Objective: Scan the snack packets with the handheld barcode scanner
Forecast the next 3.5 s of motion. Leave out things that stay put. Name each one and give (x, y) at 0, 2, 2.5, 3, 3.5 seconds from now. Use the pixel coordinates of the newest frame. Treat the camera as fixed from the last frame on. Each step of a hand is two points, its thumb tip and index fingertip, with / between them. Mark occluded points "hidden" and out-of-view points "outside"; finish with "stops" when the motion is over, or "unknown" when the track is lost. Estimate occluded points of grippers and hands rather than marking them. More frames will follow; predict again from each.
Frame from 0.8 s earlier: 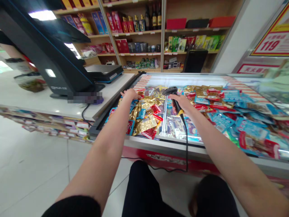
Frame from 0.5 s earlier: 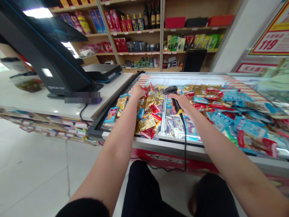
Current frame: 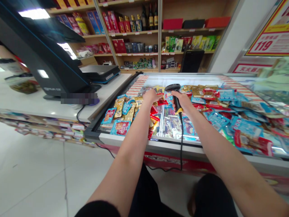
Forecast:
right hand: (171, 92)/(172, 96) (176, 86)/(174, 93) stops

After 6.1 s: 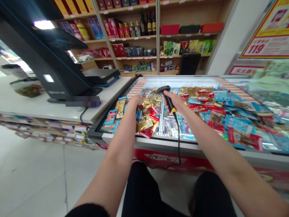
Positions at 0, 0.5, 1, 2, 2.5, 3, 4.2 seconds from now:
black and yellow barcode scanner: (168, 98) (166, 99) (167, 99) (166, 99) (166, 99) (166, 99) (241, 93)
gold snack packet: (145, 102) (150, 95) (150, 94) (150, 94) (150, 94) (150, 94) (217, 100)
left hand: (142, 102)/(143, 100) (144, 98)/(146, 93) (148, 94)/(149, 91) (147, 94)/(147, 91) (147, 94)/(147, 91) (147, 94)/(147, 91) (207, 94)/(207, 89)
right hand: (164, 91)/(165, 98) (162, 94)/(163, 100) (162, 94)/(164, 101) (162, 95)/(164, 102) (162, 94)/(163, 101) (162, 94)/(163, 102) (242, 82)/(234, 91)

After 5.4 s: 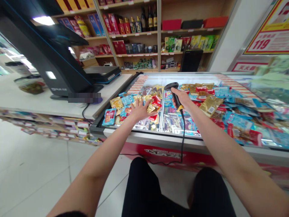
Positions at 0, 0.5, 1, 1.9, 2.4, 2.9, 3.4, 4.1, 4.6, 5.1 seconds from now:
black and yellow barcode scanner: (175, 95) (176, 95) (176, 95) (178, 93) (177, 90) (180, 89) (180, 88) (181, 88) (183, 90) (220, 85)
blue snack packet: hidden hidden hidden (149, 96) (148, 88) (156, 87) (163, 87) (164, 87) (166, 88) (199, 84)
pile of assorted snack packets: (135, 107) (138, 100) (140, 100) (142, 95) stops
left hand: (156, 112)/(150, 100) (157, 99)/(151, 89) (139, 106)/(127, 99) (154, 99)/(145, 93) (147, 89)/(147, 89) unknown
right hand: (171, 89)/(173, 95) (172, 89)/(173, 94) (174, 88)/(174, 94) (176, 87)/(176, 93) (175, 83)/(174, 90) (179, 81)/(177, 89) (180, 79)/(177, 89) (181, 79)/(177, 88) (182, 81)/(179, 89) (222, 75)/(214, 83)

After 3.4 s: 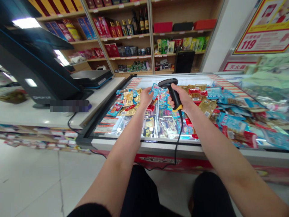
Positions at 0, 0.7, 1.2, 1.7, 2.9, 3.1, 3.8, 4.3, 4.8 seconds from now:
black and yellow barcode scanner: (173, 92) (173, 91) (175, 93) (212, 86) (165, 98) (166, 97) (168, 95) stops
blue snack packet: (155, 91) (156, 91) (158, 92) (191, 87) (199, 95) stops
gold snack packet: hidden hidden hidden hidden (141, 108) (141, 108) (147, 93) stops
left hand: (152, 92)/(154, 89) (152, 92)/(155, 89) (155, 93)/(157, 91) (187, 91)/(188, 87) (147, 108)/(139, 103) (147, 108)/(141, 103) (146, 93)/(145, 90) stops
right hand: (172, 83)/(169, 92) (173, 82)/(169, 92) (174, 84)/(171, 93) (213, 77)/(206, 85) (161, 91)/(162, 98) (163, 91)/(163, 98) (165, 88)/(164, 96) stops

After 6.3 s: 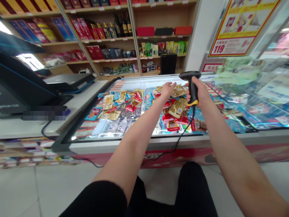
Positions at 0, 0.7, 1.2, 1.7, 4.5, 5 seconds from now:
black and yellow barcode scanner: (192, 86) (158, 94) (144, 97) (145, 95) (176, 91) (145, 97)
gold snack packet: (179, 92) (170, 102) stops
red snack packet: (131, 107) (131, 107) (131, 109) (131, 94) (163, 100) hidden
left hand: (175, 84)/(172, 83) (139, 99)/(138, 97) (137, 109)/(131, 105) (133, 100)/(131, 97) (155, 96)/(155, 92) (126, 100)/(124, 98)
right hand: (192, 76)/(185, 85) (155, 87)/(155, 94) (141, 91)/(140, 97) (144, 88)/(141, 95) (176, 82)/(171, 90) (143, 90)/(142, 97)

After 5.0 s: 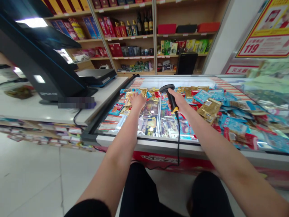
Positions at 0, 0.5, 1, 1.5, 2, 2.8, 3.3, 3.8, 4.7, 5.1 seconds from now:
blue snack packet: (148, 95) (150, 96) (151, 97) (153, 94) (154, 98) (155, 103) (152, 93) (153, 93) stops
left hand: (147, 97)/(144, 95) (151, 97)/(150, 97) (150, 101)/(144, 95) (150, 95)/(147, 93) unknown

